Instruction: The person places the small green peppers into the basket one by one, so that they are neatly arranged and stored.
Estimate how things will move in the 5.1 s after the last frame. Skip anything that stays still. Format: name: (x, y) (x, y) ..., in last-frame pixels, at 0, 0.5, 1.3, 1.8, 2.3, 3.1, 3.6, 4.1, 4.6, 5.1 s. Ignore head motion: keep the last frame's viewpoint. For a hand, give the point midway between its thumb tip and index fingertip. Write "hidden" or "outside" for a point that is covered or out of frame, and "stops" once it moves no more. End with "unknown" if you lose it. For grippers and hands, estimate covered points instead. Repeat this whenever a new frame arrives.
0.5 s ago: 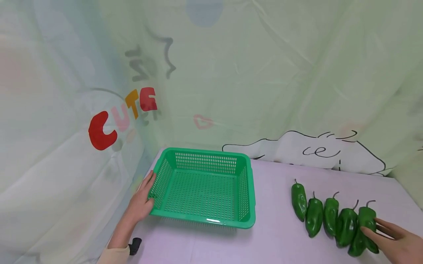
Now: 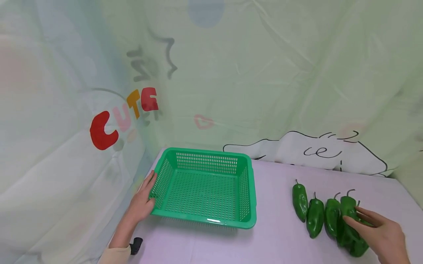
small green pepper: (350, 215) (329, 207) (293, 190) (269, 184) (249, 177) (202, 177) (180, 172) (172, 170) (170, 179) (171, 184)
right hand: (362, 213) (339, 202) (302, 187) (278, 181) (259, 173) (211, 174) (188, 169) (180, 167) (176, 179) (179, 181)

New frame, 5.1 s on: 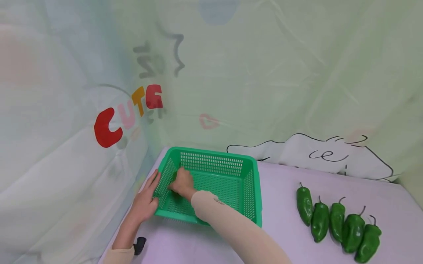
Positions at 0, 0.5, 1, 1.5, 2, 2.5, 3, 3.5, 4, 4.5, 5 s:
right hand: (182, 181) (185, 177) (184, 179) (187, 169) (203, 168) (223, 169) (249, 171) (286, 168) (323, 180) (366, 203) (390, 221)

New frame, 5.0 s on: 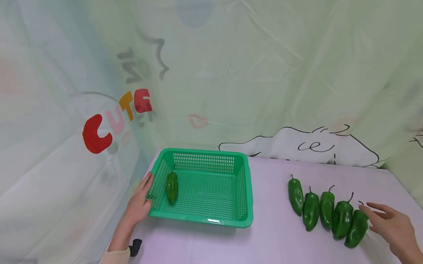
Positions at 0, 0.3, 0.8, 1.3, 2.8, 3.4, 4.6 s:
small green pepper: (357, 229) (358, 231) (357, 229) (364, 221) (291, 182) (252, 169) (193, 172)
right hand: (377, 206) (375, 212) (368, 218) (377, 211) (300, 169) (262, 155) (201, 161)

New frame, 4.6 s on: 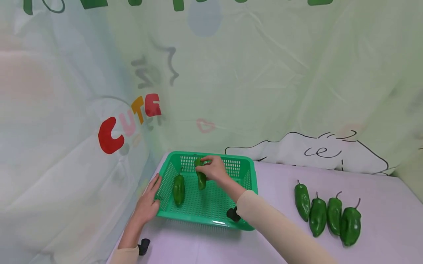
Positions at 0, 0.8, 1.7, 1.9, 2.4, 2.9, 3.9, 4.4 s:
small green pepper: (200, 173) (193, 181) (187, 191) stops
right hand: (208, 164) (201, 172) (196, 180) (196, 180) (201, 172) (204, 160) (258, 160) (301, 179)

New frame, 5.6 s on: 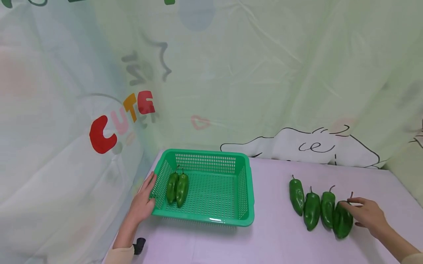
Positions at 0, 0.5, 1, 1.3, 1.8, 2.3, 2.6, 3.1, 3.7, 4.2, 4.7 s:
plump green pepper: (342, 219) (341, 221) (341, 213) (339, 205) (333, 187) (306, 184) (289, 180) (268, 181) (254, 183) (237, 181) (216, 178)
right hand: (355, 201) (352, 204) (354, 195) (355, 187) (349, 169) (321, 164) (302, 161) (282, 162) (268, 164) (251, 164) (228, 163)

